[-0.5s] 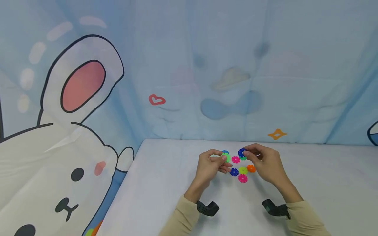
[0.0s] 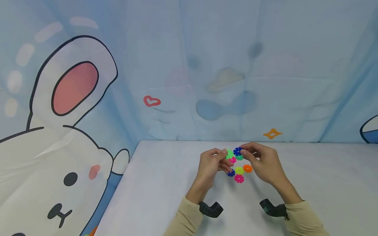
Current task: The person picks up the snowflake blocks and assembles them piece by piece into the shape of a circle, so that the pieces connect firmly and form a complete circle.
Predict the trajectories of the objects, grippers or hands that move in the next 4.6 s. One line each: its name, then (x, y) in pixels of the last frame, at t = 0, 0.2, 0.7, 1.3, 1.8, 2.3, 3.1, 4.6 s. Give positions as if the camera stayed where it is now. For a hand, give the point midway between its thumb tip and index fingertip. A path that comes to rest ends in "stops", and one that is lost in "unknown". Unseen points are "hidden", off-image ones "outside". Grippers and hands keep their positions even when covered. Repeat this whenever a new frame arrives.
light green snowflake block: (229, 155) (229, 154) (229, 155) (219, 154) (219, 153) (219, 152) (225, 155) (223, 156)
dark blue snowflake block: (237, 151) (238, 151) (234, 154) (225, 150) (225, 149) (225, 149) (231, 152) (230, 155)
dark blue snowflake block: (231, 172) (231, 172) (231, 172) (231, 172) (229, 173) (230, 164) (240, 149) (238, 152)
left hand: (237, 152) (237, 151) (237, 152) (228, 150) (228, 149) (227, 150) (233, 152) (235, 153)
right hand: (249, 150) (250, 149) (247, 151) (242, 155) (240, 173) (242, 165) (251, 147) (248, 150)

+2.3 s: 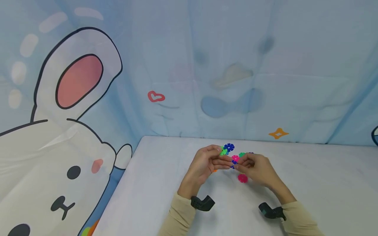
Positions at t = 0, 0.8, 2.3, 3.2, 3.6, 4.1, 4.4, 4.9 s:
light green snowflake block: (223, 151) (229, 154) (228, 155) (233, 155) (238, 157) (239, 159) (240, 162) (234, 170)
dark blue snowflake block: (229, 147) (235, 151) (234, 154) (241, 155) (245, 156) (245, 159) (246, 160) (237, 162)
dark blue snowflake block: (234, 164) (245, 148) (243, 152) (252, 151) (257, 152) (257, 154) (257, 156) (240, 153)
left hand: (231, 149) (237, 151) (240, 153) (245, 155) (248, 157) (248, 158) (248, 159) (247, 153)
right hand: (246, 165) (256, 147) (254, 150) (260, 151) (265, 152) (265, 153) (264, 154) (255, 151)

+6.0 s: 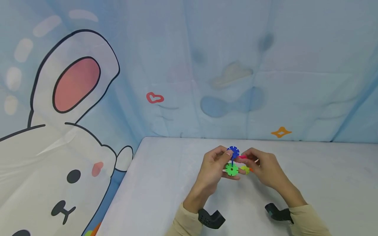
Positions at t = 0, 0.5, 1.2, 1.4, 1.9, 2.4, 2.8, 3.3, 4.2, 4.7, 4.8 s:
light green snowflake block: (232, 169) (237, 174) (233, 178) (233, 179) (232, 180) (216, 161) (220, 164) (222, 165) (224, 168) (229, 175) (229, 175)
dark blue snowflake block: (232, 162) (237, 166) (234, 168) (234, 170) (234, 170) (214, 154) (217, 156) (221, 158) (223, 159) (228, 166) (228, 166)
dark blue snowflake block: (233, 153) (237, 156) (238, 159) (237, 161) (236, 162) (212, 147) (215, 148) (220, 150) (225, 152) (230, 156) (230, 156)
pink snowflake block: (243, 158) (248, 150) (245, 154) (244, 156) (241, 157) (216, 139) (218, 141) (223, 142) (227, 144) (236, 150) (236, 150)
orange snowflake block: hidden hidden hidden hidden hidden (215, 171) (218, 175) (221, 180) (238, 149) (246, 145) (246, 145)
left hand: (243, 153) (247, 155) (246, 159) (246, 160) (245, 159) (222, 146) (223, 147) (228, 147) (232, 149) (239, 154) (240, 154)
right hand: (251, 160) (259, 147) (258, 152) (258, 152) (254, 153) (233, 159) (223, 173) (230, 173) (248, 148) (256, 141) (256, 142)

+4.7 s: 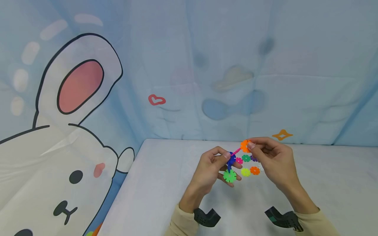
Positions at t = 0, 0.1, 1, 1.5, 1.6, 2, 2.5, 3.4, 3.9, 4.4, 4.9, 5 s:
light green snowflake block: (230, 176) (230, 176) (232, 175) (233, 176) (230, 176) (216, 172) (219, 169) (226, 173) (226, 180) (232, 181) stops
dark blue snowflake block: (229, 167) (229, 167) (232, 168) (231, 168) (227, 169) (212, 165) (213, 163) (221, 167) (222, 173) (227, 172) stops
dark blue snowflake block: (231, 158) (231, 158) (235, 161) (233, 159) (229, 161) (209, 158) (207, 157) (215, 160) (218, 164) (222, 166) stops
pink snowflake block: (236, 151) (236, 151) (241, 156) (237, 154) (233, 154) (210, 150) (207, 149) (214, 153) (220, 155) stops
orange snowflake block: (246, 146) (246, 147) (247, 148) (241, 147) (238, 147) (213, 142) (207, 141) (214, 145) (222, 148) stops
dark green snowflake block: hidden hidden hidden hidden hidden hidden hidden hidden (236, 140) (234, 144) (231, 146) (231, 146)
left hand: (240, 156) (240, 156) (245, 158) (241, 152) (239, 150) (221, 146) (219, 144) (224, 146) (233, 148) stops
right hand: (257, 143) (257, 143) (259, 148) (253, 146) (250, 146) (241, 150) (226, 161) (232, 162) (246, 141) (246, 143) (243, 146) (242, 146)

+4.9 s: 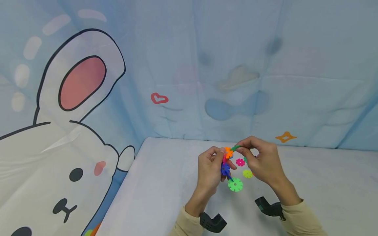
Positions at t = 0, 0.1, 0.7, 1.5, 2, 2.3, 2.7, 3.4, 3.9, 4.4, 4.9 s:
light green snowflake block: (235, 185) (234, 185) (223, 179) (223, 178) (227, 176) (229, 174) (230, 173) (243, 176) (248, 185) (246, 186) (244, 184)
dark blue snowflake block: (229, 176) (228, 176) (217, 173) (216, 174) (220, 172) (221, 171) (222, 170) (235, 173) (240, 179) (238, 181) (237, 180)
dark blue snowflake block: (225, 169) (224, 169) (212, 166) (209, 169) (212, 168) (213, 166) (214, 166) (225, 169) (231, 174) stops
pink snowflake block: (224, 159) (223, 159) (211, 157) (207, 160) (210, 160) (211, 159) (211, 158) (223, 162) (227, 165) stops
orange snowflake block: (228, 153) (227, 153) (213, 150) (207, 153) (209, 153) (210, 152) (210, 152) (221, 154) (228, 157) (228, 158) (230, 160)
dark green snowflake block: (235, 147) (234, 148) (219, 144) (212, 146) (212, 145) (212, 144) (213, 143) (223, 145) (232, 148) (232, 149) (235, 152)
brown snowflake block: hidden hidden hidden (227, 163) (224, 164) (227, 159) (231, 153) (240, 139) (240, 141) stops
left hand: (235, 152) (235, 152) (222, 148) (219, 148) (221, 147) (220, 148) (221, 147) (231, 150) (237, 153) (238, 154) (240, 156)
right hand: (246, 148) (246, 148) (236, 143) (234, 164) (234, 166) (228, 168) (237, 170) (250, 138) (250, 139) (251, 139) (253, 140)

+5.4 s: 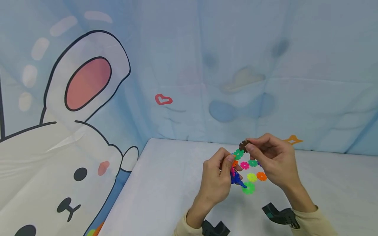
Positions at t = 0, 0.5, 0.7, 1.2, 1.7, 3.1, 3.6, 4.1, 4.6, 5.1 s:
light green snowflake block: (248, 187) (245, 190) (245, 190) (248, 177) (252, 179) (256, 190) (259, 197) (254, 199) (245, 203) (243, 197)
dark blue snowflake block: (241, 184) (238, 185) (237, 186) (239, 176) (243, 179) (247, 189) (248, 194) (244, 196) (236, 199) (235, 194)
dark blue snowflake block: (234, 178) (231, 179) (228, 180) (229, 176) (233, 179) (235, 187) (236, 191) (232, 191) (225, 193) (226, 190)
pink snowflake block: (233, 171) (229, 173) (225, 173) (223, 170) (226, 172) (230, 178) (231, 182) (228, 182) (222, 184) (222, 183)
orange snowflake block: (234, 163) (231, 165) (225, 165) (217, 163) (219, 166) (227, 170) (228, 172) (226, 173) (221, 175) (221, 175)
dark green snowflake block: (239, 154) (233, 156) (228, 156) (217, 154) (219, 156) (226, 159) (228, 162) (225, 163) (221, 166) (220, 166)
brown snowflake block: (245, 146) (238, 147) (232, 149) (218, 147) (220, 150) (228, 151) (230, 155) (229, 156) (224, 160) (221, 158)
light blue snowflake block: (233, 157) (233, 157) (233, 157) (233, 157) (234, 164) (241, 146) (239, 150) (236, 152) (232, 155) (229, 154)
left hand: (245, 159) (239, 157) (236, 152) (229, 150) (231, 150) (237, 150) (239, 153) (238, 154) (233, 157) (229, 154)
right hand: (257, 146) (250, 148) (245, 147) (246, 151) (244, 166) (252, 146) (250, 150) (248, 152) (250, 154) (252, 167)

